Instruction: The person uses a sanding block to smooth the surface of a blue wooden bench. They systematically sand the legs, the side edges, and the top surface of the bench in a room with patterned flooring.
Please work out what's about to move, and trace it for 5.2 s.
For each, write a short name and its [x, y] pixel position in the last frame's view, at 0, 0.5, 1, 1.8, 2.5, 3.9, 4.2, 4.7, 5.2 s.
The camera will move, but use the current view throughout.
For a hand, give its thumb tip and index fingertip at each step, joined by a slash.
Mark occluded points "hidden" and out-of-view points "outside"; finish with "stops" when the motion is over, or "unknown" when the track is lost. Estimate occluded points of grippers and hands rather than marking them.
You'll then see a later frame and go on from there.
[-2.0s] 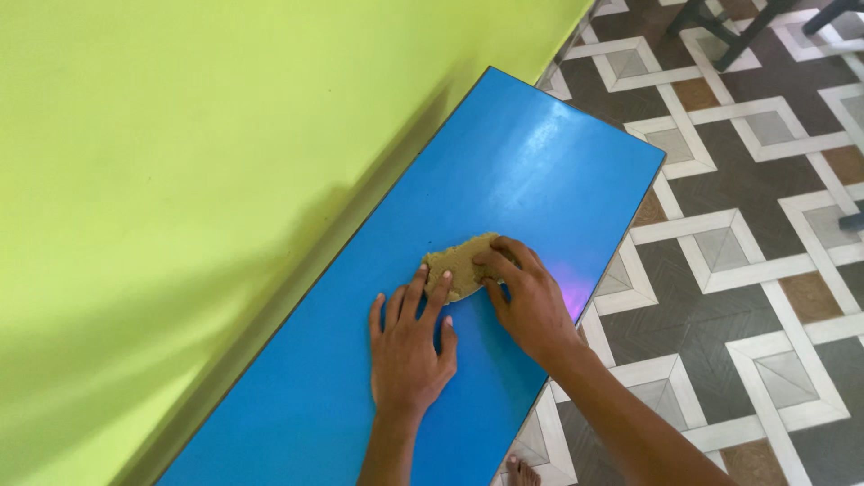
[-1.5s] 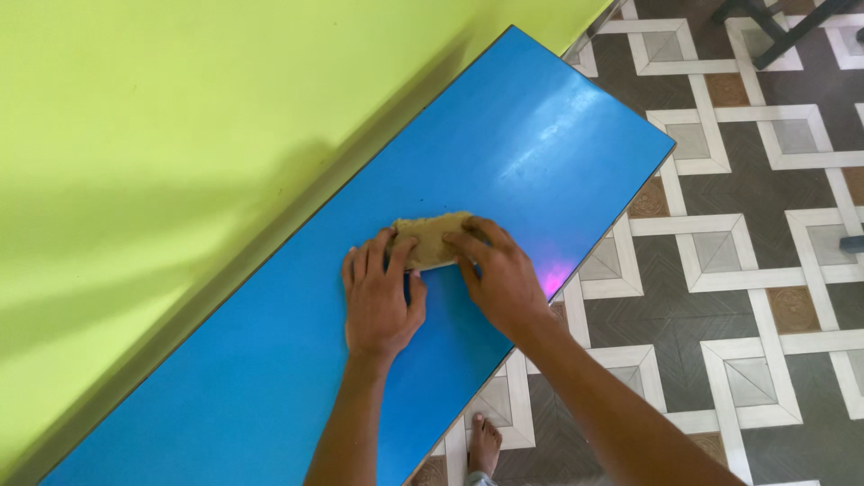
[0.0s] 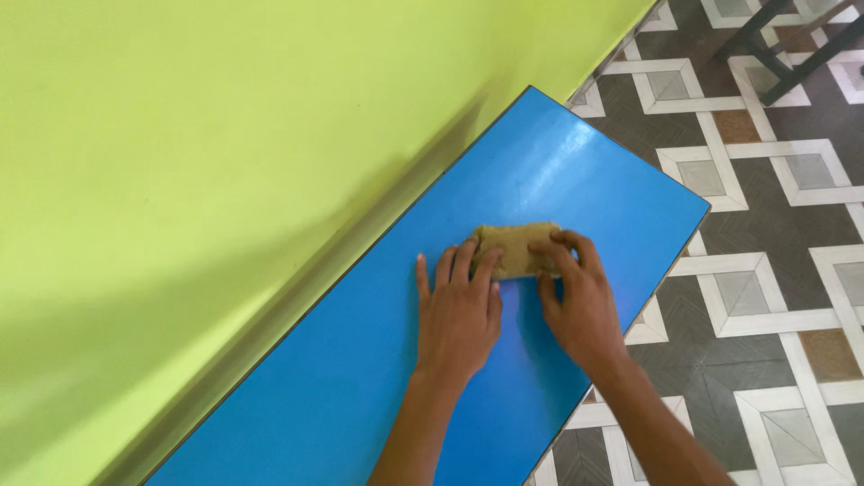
tan sanding pad: [517, 251] [505, 265] [509, 122] [572, 228] [564, 134] [589, 144] [595, 138] [550, 232] [528, 257]
left hand: [494, 288]/[492, 252] [477, 295]/[478, 264] [490, 147]/[488, 115] [557, 259]/[552, 218] [535, 163]/[543, 122] [556, 170]/[570, 130] [556, 166]/[572, 125] [518, 255]/[528, 215] [497, 278]/[504, 241]
right hand: [543, 273]/[537, 243] [532, 288]/[526, 258] [534, 137]/[526, 113] [601, 252]/[596, 221] [593, 151]/[585, 123] [617, 160]/[608, 135] [616, 161]/[608, 133] [576, 267]/[569, 235] [552, 292]/[551, 258]

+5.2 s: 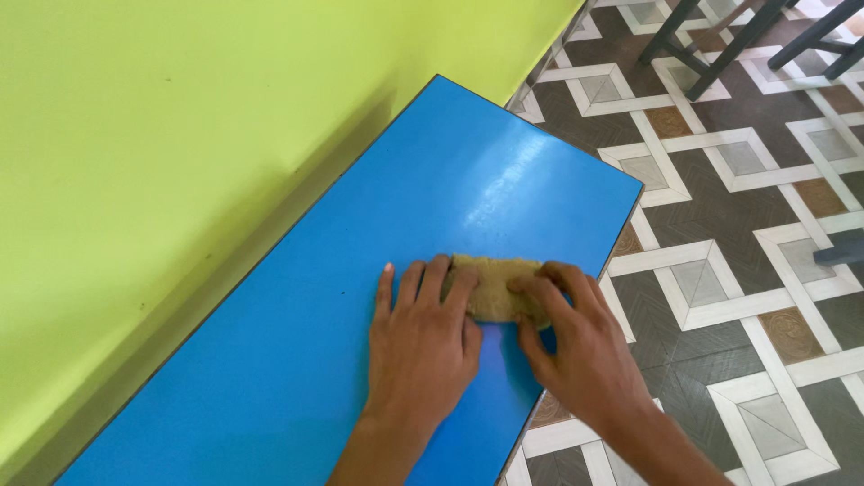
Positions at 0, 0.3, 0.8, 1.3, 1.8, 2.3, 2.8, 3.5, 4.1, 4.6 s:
tan sanding pad: [494, 289] [472, 178] [462, 123] [445, 259] [429, 258] [396, 210] [394, 289] [383, 392] [356, 350] [353, 397]
left hand: [466, 315]/[467, 275] [451, 199]/[453, 166] [437, 150]/[441, 110] [413, 283]/[416, 244] [402, 287]/[400, 250] [378, 238]/[370, 210] [370, 317]/[365, 284] [351, 413]/[357, 382] [340, 389]/[329, 347] [332, 431]/[320, 398]
right hand: [524, 322]/[518, 286] [502, 191]/[494, 170] [485, 135]/[478, 117] [475, 291]/[467, 257] [462, 278]/[452, 247] [424, 221]/[410, 199] [422, 310]/[407, 285] [419, 414]/[396, 388] [389, 381]/[368, 342] [380, 415]/[366, 386]

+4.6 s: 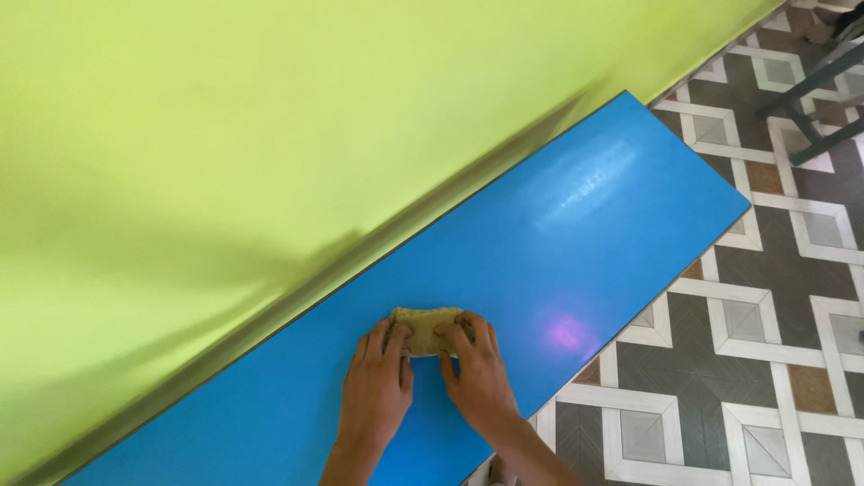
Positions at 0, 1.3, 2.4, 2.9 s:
tan sanding pad: [427, 332] [350, 374] [418, 252] [440, 293]
left hand: [404, 355]/[399, 326] [337, 414]/[330, 370] [403, 290]/[400, 254] [422, 314]/[416, 279]
right hand: [446, 353]/[440, 326] [380, 391]/[364, 364] [445, 268]/[435, 244] [454, 318]/[454, 289]

